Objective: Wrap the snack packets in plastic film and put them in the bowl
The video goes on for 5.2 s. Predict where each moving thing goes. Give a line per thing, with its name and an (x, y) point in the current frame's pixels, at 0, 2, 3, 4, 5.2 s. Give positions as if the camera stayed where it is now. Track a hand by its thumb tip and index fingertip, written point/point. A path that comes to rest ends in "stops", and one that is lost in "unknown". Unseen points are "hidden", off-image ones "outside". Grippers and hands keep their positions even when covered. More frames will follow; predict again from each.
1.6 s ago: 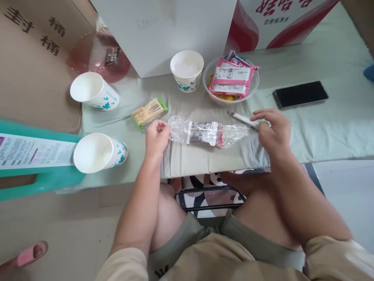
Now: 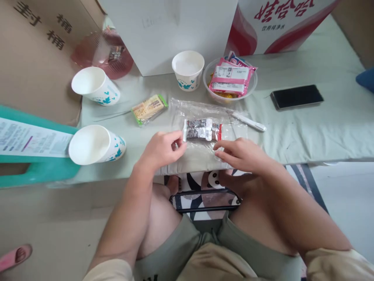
dark brown and silver snack packet: (198, 130) (269, 76) (260, 74) stops
red-edged snack packet: (216, 132) (290, 70) (225, 44) hidden (211, 69)
left hand: (184, 144)/(180, 149) (181, 112)/(187, 123) (181, 114)/(186, 124) (182, 117)/(186, 123) (191, 156)/(199, 144)
right hand: (217, 150)/(215, 151) (270, 53)/(277, 44) (223, 32)/(225, 15) (200, 54)/(200, 53) (259, 136)/(265, 136)

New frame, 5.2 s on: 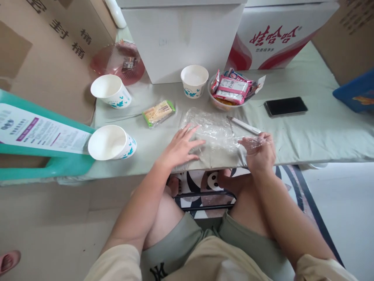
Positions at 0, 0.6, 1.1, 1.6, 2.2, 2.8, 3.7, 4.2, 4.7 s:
clear plastic film sheet: (215, 134) (210, 136) (213, 133) (211, 136) (210, 133) (211, 145) (206, 136) (204, 130) (205, 129)
left hand: (196, 156)/(203, 145) (182, 117)/(180, 122) (181, 123)/(179, 120) (182, 119)/(182, 119) (192, 130)/(194, 125) (196, 125)/(194, 111) (190, 123)/(192, 128) (195, 128)/(194, 119) (200, 125)/(198, 122)
right hand: (255, 137)/(260, 138) (244, 138)/(246, 136) (247, 136)/(251, 133) (203, 152)/(201, 136) (211, 157)/(212, 152) (213, 128)/(219, 130) (219, 127)/(221, 128) (212, 128)/(221, 112) (216, 126)/(218, 127)

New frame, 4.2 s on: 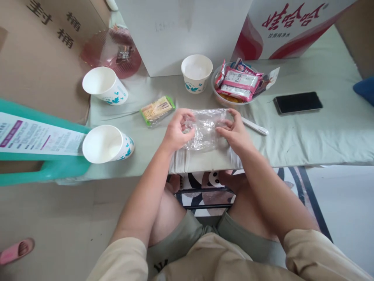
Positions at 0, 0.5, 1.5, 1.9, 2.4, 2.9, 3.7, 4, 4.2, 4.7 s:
clear plastic film sheet: (206, 130) (207, 129) (217, 125) (219, 116) (197, 74) hidden hidden hidden hidden hidden
white utility knife: (254, 126) (254, 126) (254, 126) (254, 126) (254, 126) (254, 126) (242, 123) (242, 118) (226, 122) (220, 129)
green-edged cracker packet: (157, 109) (157, 109) (157, 109) (157, 109) (157, 109) (157, 109) (189, 112) (204, 116) (208, 123) (204, 120)
green-edged cracker packet: (158, 114) (158, 114) (158, 114) (158, 114) (158, 114) (158, 114) (191, 114) (206, 118) (209, 125) (205, 122)
clear plastic film sheet: (158, 112) (158, 112) (158, 112) (158, 112) (158, 112) (158, 112) (190, 112) (207, 115) (209, 122) (206, 119)
left hand: (197, 129)/(196, 119) (202, 126)/(200, 122) (218, 121)/(221, 115) (197, 114)/(197, 108) (177, 104)/(178, 108) (173, 101)/(174, 107) (180, 106)/(193, 111) (204, 117)/(205, 110) (211, 130)/(204, 104) (206, 125)/(204, 116)
right hand: (215, 128)/(225, 110) (219, 128)/(221, 127) (218, 122)/(220, 119) (216, 118)/(223, 119) (195, 77)/(195, 70) (190, 54)/(185, 51) (242, 126)/(242, 122) (226, 123)/(229, 116) (214, 123)/(215, 122) (208, 136)/(206, 126)

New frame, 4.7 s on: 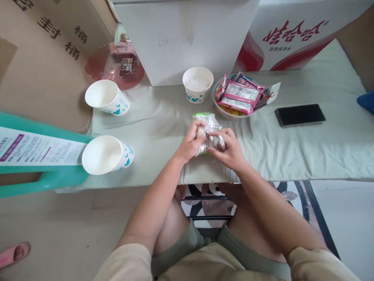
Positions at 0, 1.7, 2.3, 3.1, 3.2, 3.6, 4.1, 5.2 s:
white utility knife: (221, 142) (210, 144) (250, 136) stops
green-edged cracker packet: (205, 132) (182, 118) (203, 144) (201, 144) (202, 145) (202, 152) (201, 147) (211, 150)
green-edged cracker packet: (206, 134) (182, 121) (202, 148) (201, 148) (202, 150) (202, 156) (201, 152) (209, 155)
clear plastic film sheet: (207, 131) (184, 119) (204, 144) (201, 145) (201, 146) (204, 154) (201, 159) (194, 153)
left hand: (207, 138)/(205, 128) (188, 127)/(182, 118) (194, 132)/(189, 122) (181, 142)/(181, 143) (180, 142)/(181, 144) (183, 155)/(185, 157) (179, 158)/(179, 143) (167, 148)/(178, 141)
right hand: (209, 148)/(207, 138) (207, 145)/(210, 152) (230, 147)/(226, 134) (222, 145)/(221, 145) (226, 147)/(224, 148) (234, 164)/(223, 163) (228, 156)/(228, 133) (212, 158)/(208, 139)

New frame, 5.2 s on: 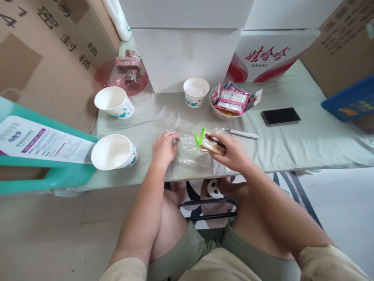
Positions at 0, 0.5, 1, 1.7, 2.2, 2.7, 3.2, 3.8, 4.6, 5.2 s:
green-edged cracker packet: (212, 144) (230, 99) (238, 88) (249, 73) (231, 92) (228, 97) (229, 100) (230, 103) (237, 99) (237, 99)
green-edged cracker packet: (210, 148) (228, 107) (227, 108) (225, 110) (225, 110) hidden hidden hidden hidden hidden
clear plastic film sheet: (196, 150) (204, 147) (204, 147) (206, 141) (225, 144) (226, 144) (226, 146) (226, 146) (216, 143) (204, 146)
left hand: (171, 146)/(180, 140) (175, 142)/(183, 138) (176, 140)/(184, 138) (181, 131)/(185, 129) (213, 121)/(215, 118) (214, 119)/(220, 108) (211, 123)/(218, 116) (210, 122)/(217, 119) (211, 128)/(207, 130) (173, 119)/(180, 129)
right hand: (213, 151)/(208, 134) (227, 105)/(225, 97) unknown

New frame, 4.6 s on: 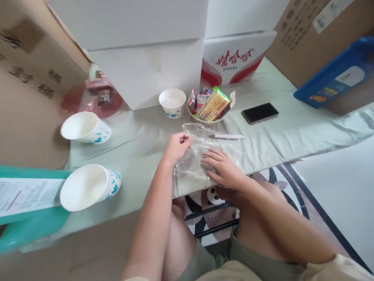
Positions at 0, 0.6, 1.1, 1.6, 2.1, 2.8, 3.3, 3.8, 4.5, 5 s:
clear plastic film sheet: (202, 154) (188, 160) (185, 165) (187, 162) (188, 157) (190, 153) (194, 150) (189, 157) (188, 155) (202, 174)
left hand: (194, 138)/(191, 140) (151, 137)/(162, 145) (155, 150)/(158, 145) (168, 149)/(162, 138) (160, 147)/(158, 133) (157, 142)/(146, 147) (157, 139)/(148, 142) (147, 137)/(139, 133) unknown
right hand: (210, 168)/(201, 162) (210, 139)/(212, 139) (209, 149)/(211, 140) (212, 141)/(218, 133) (216, 141)/(222, 136) (221, 135)/(219, 134) (224, 134)/(223, 136) (228, 141)/(231, 128) (197, 173)/(193, 164) (210, 163)/(206, 151)

